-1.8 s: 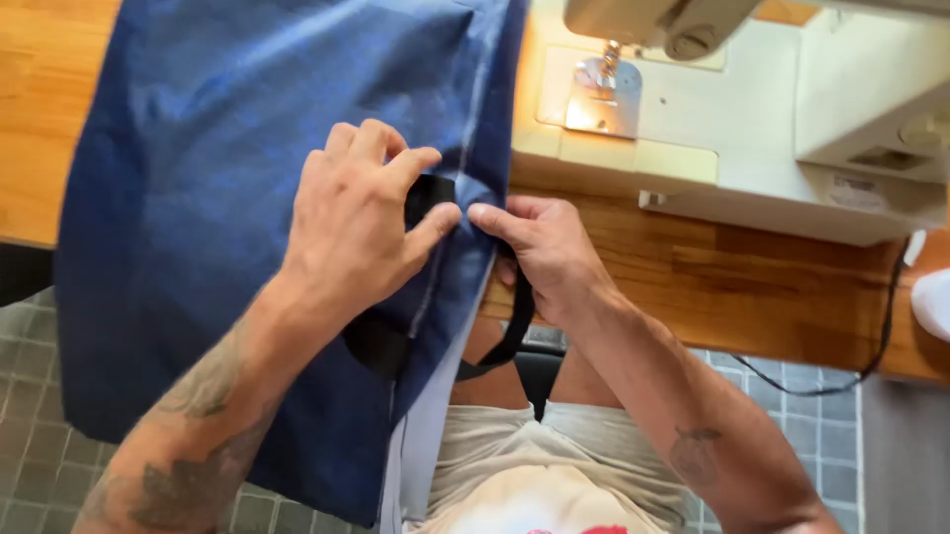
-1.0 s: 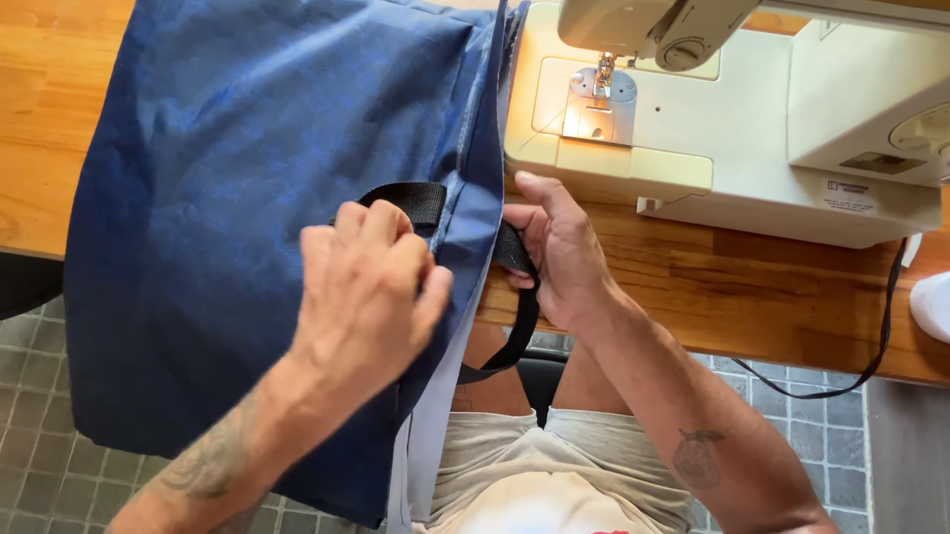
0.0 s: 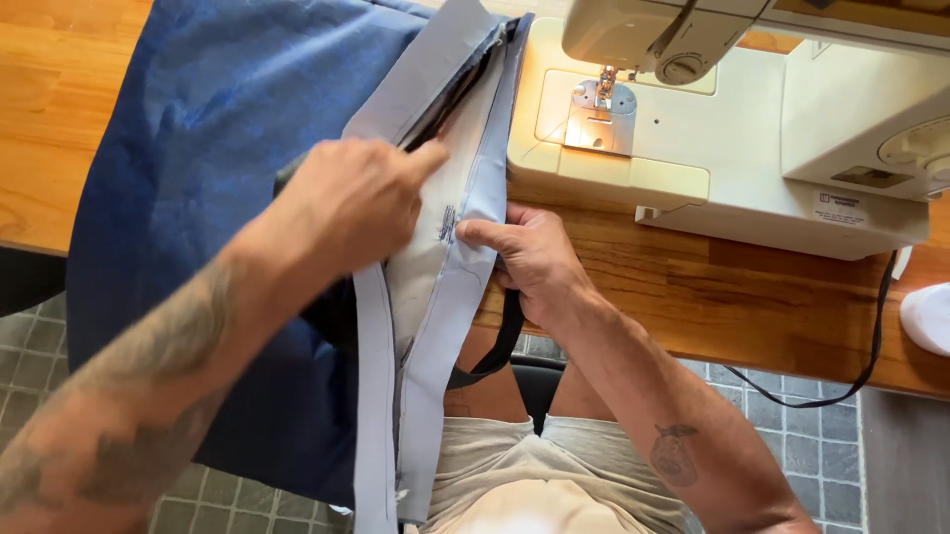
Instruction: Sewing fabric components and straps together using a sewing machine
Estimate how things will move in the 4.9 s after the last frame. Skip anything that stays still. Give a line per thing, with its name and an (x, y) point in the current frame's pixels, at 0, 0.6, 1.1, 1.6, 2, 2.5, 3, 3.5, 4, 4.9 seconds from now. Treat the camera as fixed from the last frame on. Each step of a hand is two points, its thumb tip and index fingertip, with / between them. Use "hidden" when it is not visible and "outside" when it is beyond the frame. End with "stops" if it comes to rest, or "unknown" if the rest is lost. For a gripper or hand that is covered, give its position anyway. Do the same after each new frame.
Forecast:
blue fabric bag with black straps: (282, 230) (289, 200) (348, 221) (348, 214) (353, 209) (349, 206) (343, 197) (337, 202) (340, 208) (350, 209)
left hand: (403, 177)/(430, 156) (432, 32)/(441, 8) (592, 75)/(574, 75) (594, 81)/(579, 66) (553, 88)/(551, 91) (582, 114)/(537, 100) (573, 71)/(550, 69) (526, 46)/(527, 53) (525, 46)/(531, 49) (514, 122)/(525, 113)
right hand: (457, 230)/(461, 223) (448, 204)/(456, 207) (519, 195)/(513, 198) (514, 200)/(508, 194) (533, 213)/(541, 194) (577, 144)/(582, 109) (556, 145)/(586, 84) (568, 112)/(573, 65) (567, 144)/(575, 89) (566, 199)/(567, 225)

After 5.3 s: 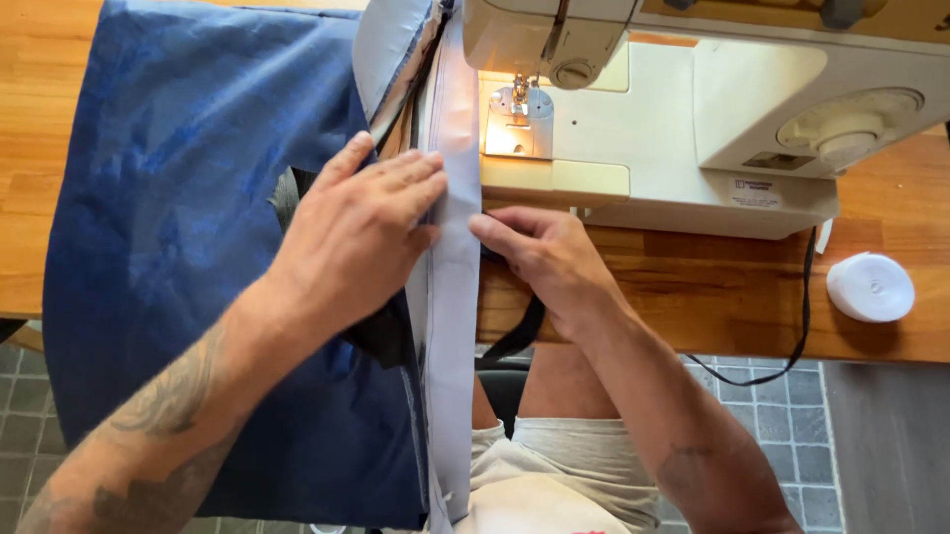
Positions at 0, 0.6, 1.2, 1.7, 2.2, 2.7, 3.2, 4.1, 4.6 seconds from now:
blue fabric bag with black straps: (264, 255) (263, 260) (311, 241) (314, 244) (322, 241) (323, 237) (329, 243) (345, 209) (347, 221)
left hand: (432, 236)/(449, 173) (452, 134)/(468, 89) (510, 159)/(481, 94) (506, 166)/(508, 84) (518, 150)/(516, 70) (525, 164)/(510, 79) (535, 151)/(526, 84) (417, 110)/(464, 38) (483, 190)/(499, 142)
right hand: (469, 223)/(465, 233) (474, 191)/(472, 210) (513, 184)/(517, 209) (529, 174)/(547, 154) (520, 171)/(512, 118) (544, 171)/(514, 111) (526, 161)/(527, 121) (525, 142)/(543, 100) (543, 156)/(563, 113)

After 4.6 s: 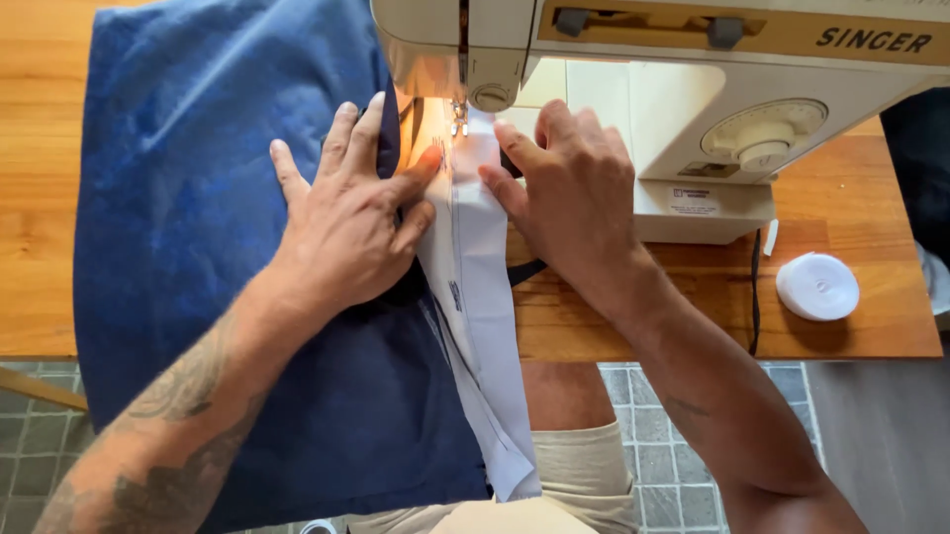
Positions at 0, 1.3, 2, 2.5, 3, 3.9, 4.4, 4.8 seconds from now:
blue fabric bag with black straps: (289, 245) (274, 241) (265, 256) stops
left hand: (425, 209)/(440, 160) (422, 208)/(443, 154) (408, 207)/(409, 170) (438, 113)/(437, 111) (428, 122)/(414, 103) (396, 117)/(389, 136) (358, 138)/(383, 47) (372, 74)/(364, 64)
right hand: (484, 172)/(500, 130) (521, 182)/(456, 154) (527, 214)/(445, 184) (534, 224)/(439, 190) (538, 222)/(440, 189) (542, 225)/(441, 211) (532, 215)/(441, 211) (534, 217)/(438, 211)

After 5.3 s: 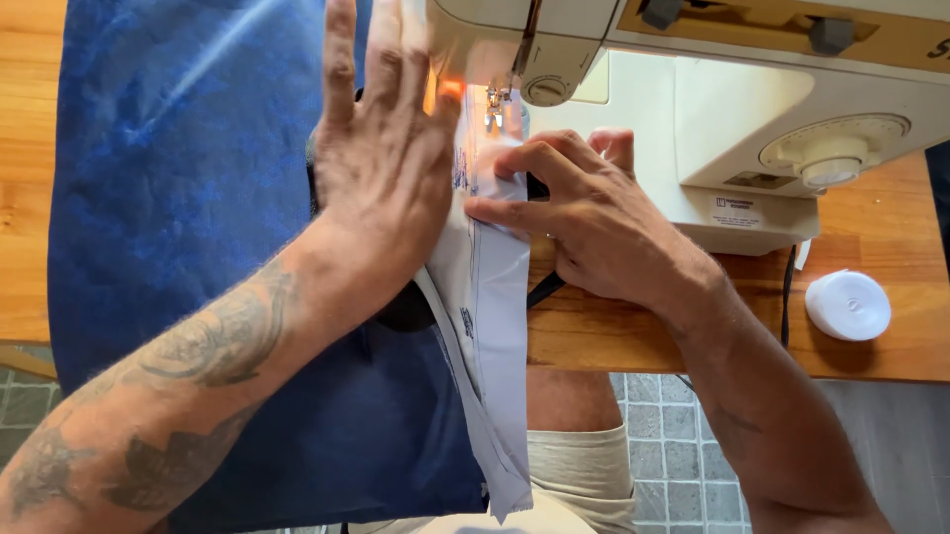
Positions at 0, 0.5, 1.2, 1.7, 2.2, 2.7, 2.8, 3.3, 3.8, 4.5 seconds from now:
blue fabric bag with black straps: (285, 255) (287, 256) (292, 252) (291, 255) (308, 219) (302, 218) (302, 222) (296, 219) (293, 216) (283, 215)
left hand: (432, 146)/(442, 85) (452, 173)/(458, 93) (451, 171)/(486, 107) (457, 145)/(462, 87) (481, 96)/(480, 39) (459, 150)/(438, 32) (444, 181)/(446, 116) (445, 160)/(475, 125) (455, 171)/(497, 146) (428, 190)/(492, 151)
right hand: (561, 213)/(474, 214) (567, 222)/(476, 209) (567, 221)/(473, 212) (578, 222)/(477, 213) (572, 187)/(491, 173) (531, 230)/(484, 168) (528, 218)/(486, 167) (544, 203)/(484, 172) (543, 213)/(490, 179) (635, 87)/(628, 70)

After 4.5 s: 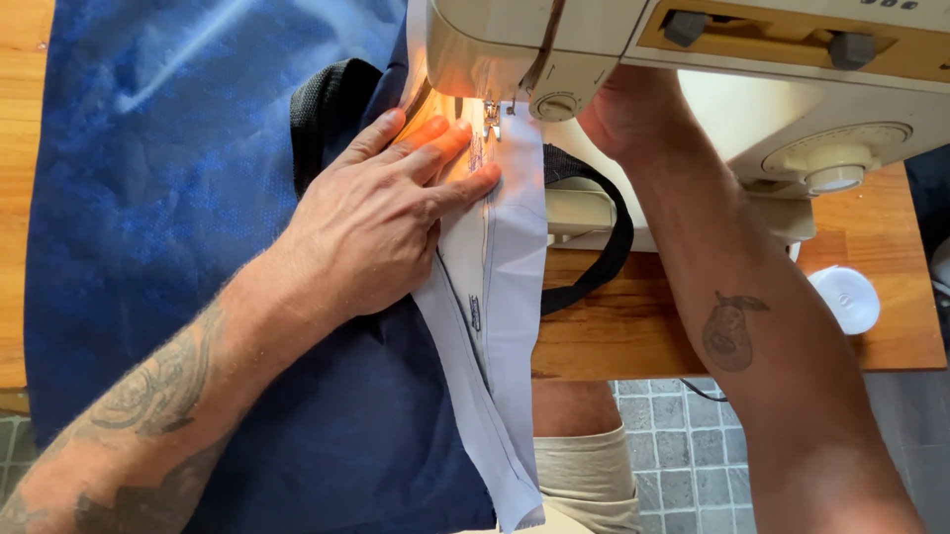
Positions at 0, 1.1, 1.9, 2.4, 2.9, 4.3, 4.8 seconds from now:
blue fabric bag with black straps: (282, 249) (287, 262) (290, 267) (290, 267) (292, 265) (287, 243) (289, 252)
left hand: (434, 215)/(498, 172) (432, 224)/(505, 175) (470, 180)/(455, 179) (482, 235)/(463, 179) (486, 253)/(471, 167) (426, 39)/(416, 1) (432, 122)/(405, 17)
right hand: (632, 97)/(626, 80) (592, 135)/(605, 147) (524, 237)/(489, 206) (541, 304)/(537, 265) (525, 350)/(553, 356) (487, 249)/(494, 185) (466, 262)/(492, 189)

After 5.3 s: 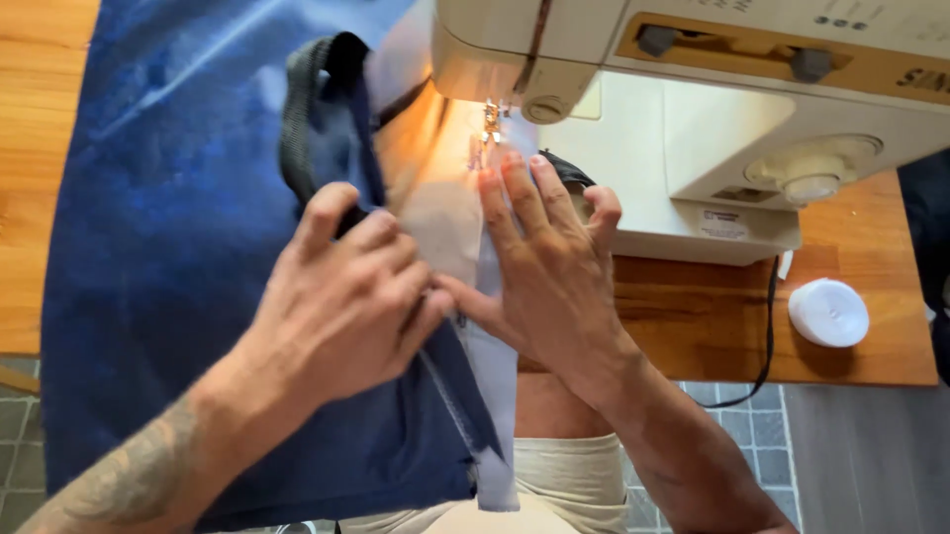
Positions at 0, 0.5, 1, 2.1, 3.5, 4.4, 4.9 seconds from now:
blue fabric bag with black straps: (285, 237) (292, 230) (290, 230) (286, 223) (292, 214) (294, 202) (291, 200)
left hand: (452, 285)/(412, 287) (437, 232)/(470, 163) (443, 225)/(470, 156) (448, 216)/(472, 149) (452, 196)/(475, 141) (457, 177)/(472, 138) (477, 188)/(472, 134)
right hand: (443, 272)/(486, 176) (463, 249)/(486, 176) (479, 245)/(487, 182) (478, 231)/(485, 173) (470, 236)/(482, 178) (459, 259)/(482, 189) (495, 244)/(493, 202)

